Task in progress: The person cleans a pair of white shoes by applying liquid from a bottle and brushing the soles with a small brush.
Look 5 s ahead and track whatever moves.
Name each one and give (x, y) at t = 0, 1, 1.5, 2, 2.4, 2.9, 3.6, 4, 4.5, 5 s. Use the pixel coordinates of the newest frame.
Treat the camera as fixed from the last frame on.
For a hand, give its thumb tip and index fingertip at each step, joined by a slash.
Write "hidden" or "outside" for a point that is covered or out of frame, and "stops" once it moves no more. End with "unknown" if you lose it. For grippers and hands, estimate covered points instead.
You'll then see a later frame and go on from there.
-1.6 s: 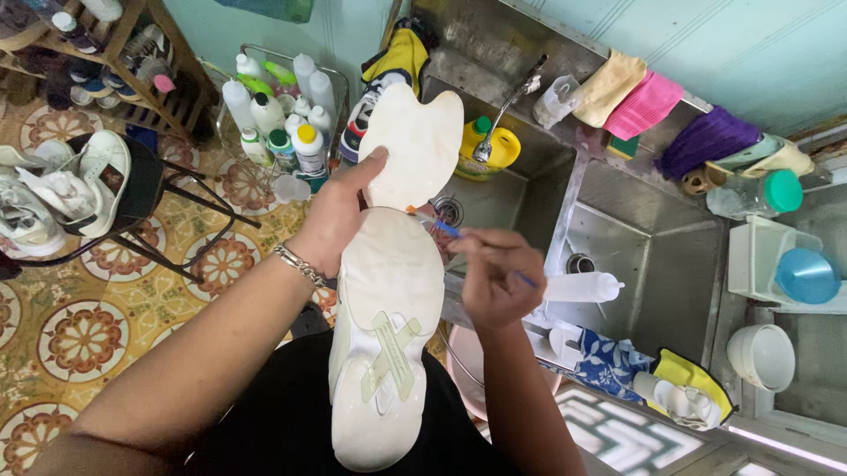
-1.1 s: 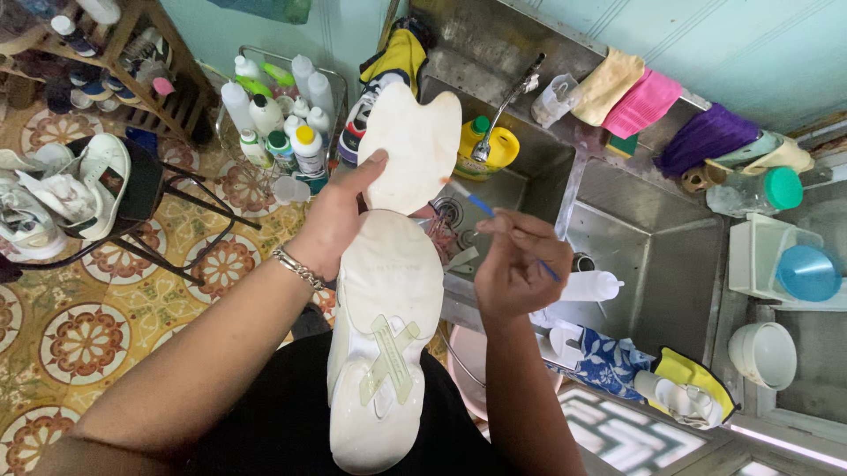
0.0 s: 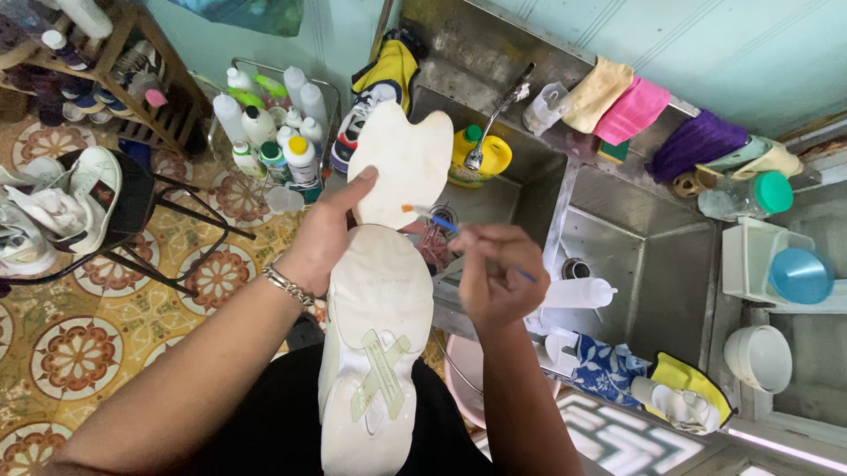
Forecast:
white sneaker with loose sole piece: (380, 284) (382, 284) (380, 284) (381, 281) (363, 282) (366, 280) (374, 287) (376, 289) stops
small blue paintbrush: (466, 238) (496, 236) (508, 219) (496, 237) (498, 383) (498, 400) (519, 386) (512, 378) (493, 374) (527, 358)
left hand: (366, 172)/(397, 185) (370, 171)/(403, 183) (368, 171)/(400, 185) (360, 169)/(395, 183) (327, 178)/(373, 188) (325, 181)/(378, 186) (339, 176)/(390, 186) (344, 175)/(394, 186) stops
right hand: (475, 234)/(492, 243) (490, 231)/(506, 242) (497, 222)/(512, 231) (500, 237)/(515, 253) (504, 363)/(535, 370) (500, 383)/(538, 391) (538, 386)/(572, 372) (507, 362)/(546, 374) (496, 370)/(533, 381) (517, 350)/(548, 363)

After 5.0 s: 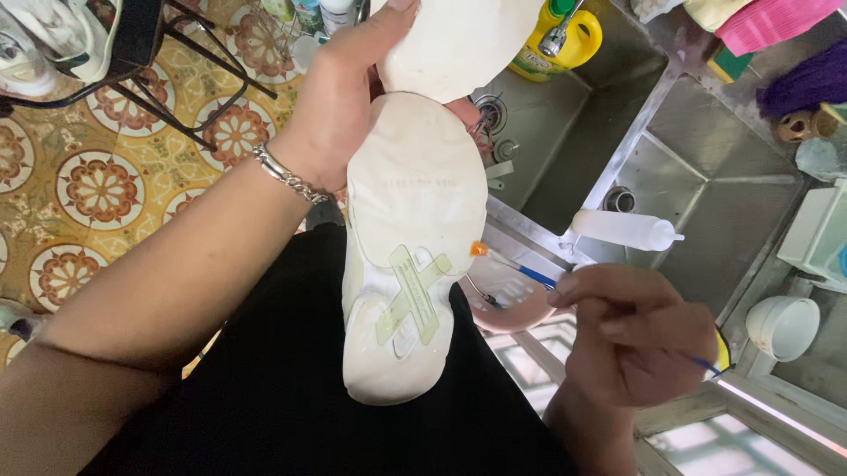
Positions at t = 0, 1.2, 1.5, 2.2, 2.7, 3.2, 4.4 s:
white sneaker with loose sole piece: (416, 188) (392, 167) (394, 172) (402, 176) (398, 171) (398, 171) (402, 177)
small blue paintbrush: (589, 301) (517, 356) (515, 374) (511, 394) (530, 394) (523, 399) hidden
left hand: outside/(464, 29) (350, 27)/(410, 53) (353, 30)/(412, 57) (369, 32)/(424, 49) (361, 32)/(417, 62) (360, 39)/(413, 63) (401, 35)/(437, 73)
right hand: (578, 290)/(616, 314) (529, 384)/(561, 379) (528, 396)/(545, 390) (515, 414)/(530, 399) (529, 399)/(560, 395) (514, 407)/(535, 406) (577, 216)/(616, 210)

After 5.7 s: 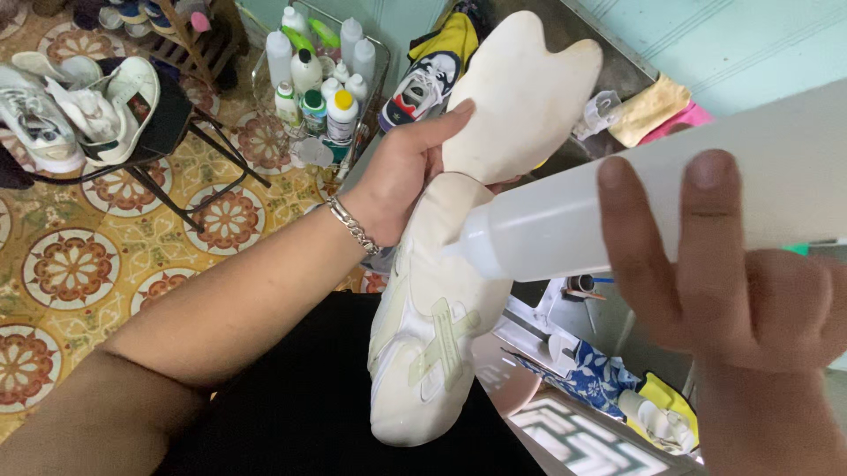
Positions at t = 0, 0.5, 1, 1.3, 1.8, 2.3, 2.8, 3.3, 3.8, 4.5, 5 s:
small blue paintbrush: hidden hidden hidden hidden (705, 193) (713, 180) (716, 184) (718, 187) (709, 172) (719, 174) (727, 224)
translucent white squeeze bottle: (675, 198) (667, 175) (685, 132) (679, 121) (684, 108) (674, 78) (678, 80) (676, 74) (668, 64) (679, 82) (690, 117)
left hand: (467, 106)/(513, 127) (466, 105)/(520, 122) (465, 105)/(450, 153) (460, 101)/(505, 124) (462, 102)/(511, 121) (458, 103)/(506, 122) (461, 100)/(512, 121) (458, 102)/(505, 119) (456, 100)/(502, 121) (453, 98)/(503, 115) (457, 100)/(509, 114)
right hand: (641, 196)/(626, 164) (665, 160)/(610, 157) (631, 144)/(626, 85) (614, 132)/(616, 64) (608, 105)/(605, 64) (636, 71)/(596, 26) (624, 90)/(599, 38) (588, 83)/(562, 44) (606, 66)/(573, 36) (620, 72)/(610, 38) (604, 125)/(612, 92)

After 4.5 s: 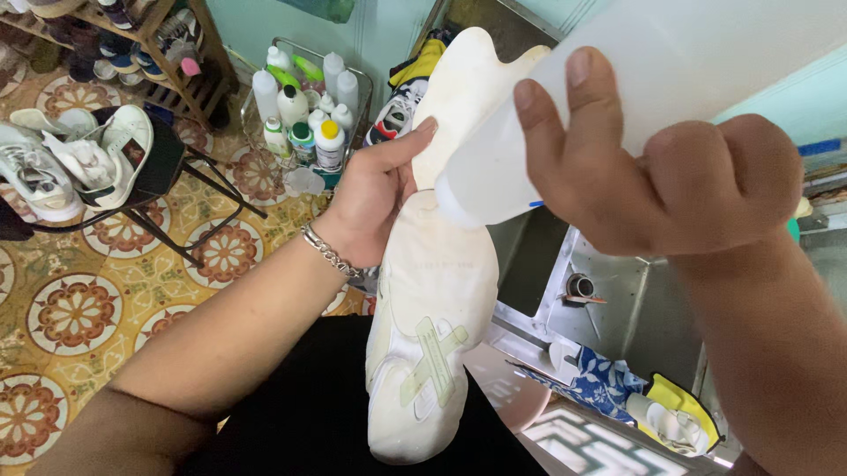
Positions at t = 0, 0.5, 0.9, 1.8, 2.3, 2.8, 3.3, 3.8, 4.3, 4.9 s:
white sneaker with loose sole piece: (442, 260) (438, 262) (439, 261) (439, 257) (413, 259) (438, 261) (439, 263) (435, 259) (421, 260) (420, 246)
small blue paintbrush: (668, 177) (682, 222) (691, 237) (661, 269) (646, 286) (682, 257) (710, 235) hidden hidden hidden
translucent white squeeze bottle: (635, 90) (649, 121) (652, 141) (681, 202) (627, 173) (682, 218) (684, 168) (605, 284) (621, 312) (631, 302)
left hand: (427, 124)/(476, 135) (431, 126)/(483, 132) (429, 125)/(485, 135) (432, 124)/(483, 137) (438, 132)/(491, 147) (427, 130)/(478, 144) (428, 131)/(485, 154) (419, 133)/(454, 129) (433, 145)/(448, 149) (443, 146)/(453, 151)
right hand: (569, 92)/(552, 65) (562, 140)/(562, 111) (564, 155)/(564, 126) (616, 233)/(598, 208) (545, 203)/(533, 179) (637, 238)/(615, 221) (646, 150)/(646, 136) (539, 300)/(552, 270) (547, 304)/(572, 315) (562, 295)/(588, 309)

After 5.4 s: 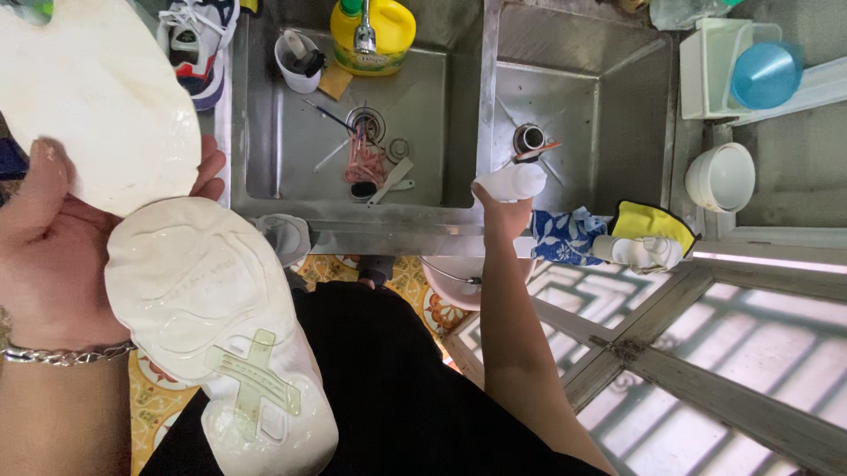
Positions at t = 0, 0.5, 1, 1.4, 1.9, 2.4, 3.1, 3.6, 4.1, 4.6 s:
white sneaker with loose sole piece: (192, 275) (210, 245) (264, 238) (248, 249) (234, 258) (228, 264) stops
small blue paintbrush: hidden (536, 245) (462, 215) (320, 209) (274, 203) (270, 186) (263, 193) (254, 221) (260, 208) (270, 194)
translucent white squeeze bottle: (511, 184) (187, 363) stops
left hand: (43, 139)/(157, 104) (51, 126)/(150, 101) (160, 137)/(233, 134) (131, 126)/(210, 122) (109, 128)/(196, 122) (103, 129)/(188, 118) (97, 126)/(194, 116) (94, 126)/(197, 119) (86, 128)/(191, 117) (83, 130)/(188, 116)
right hand: (475, 186)/(516, 178) (558, 241)/(541, 227) (491, 217)/(490, 210) (321, 205)/(345, 204) (274, 192)/(295, 190) (263, 181)/(281, 177) (254, 195)/(274, 195) (253, 214)/(268, 220) (260, 202)/(275, 202) (268, 186)/(291, 186)

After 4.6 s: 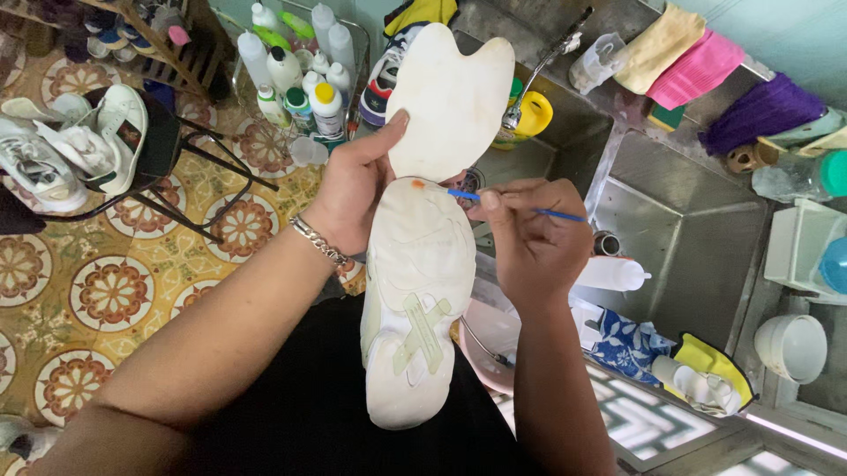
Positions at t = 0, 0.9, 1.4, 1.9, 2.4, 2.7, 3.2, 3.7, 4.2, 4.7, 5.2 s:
small blue paintbrush: (499, 202) (529, 209) (540, 216) (537, 219) (539, 224) (544, 228) (542, 234) (559, 256) (545, 252) (546, 262) (555, 278)
right hand: (500, 196)/(520, 202) (518, 199)/(544, 205) (529, 197)/(553, 209) (527, 208)/(554, 218) (527, 215)/(552, 226) (526, 221)/(550, 230) (531, 230)/(557, 239) (550, 232)/(579, 245) (546, 238)/(572, 255) (548, 256)/(578, 269) (553, 272)/(579, 288)

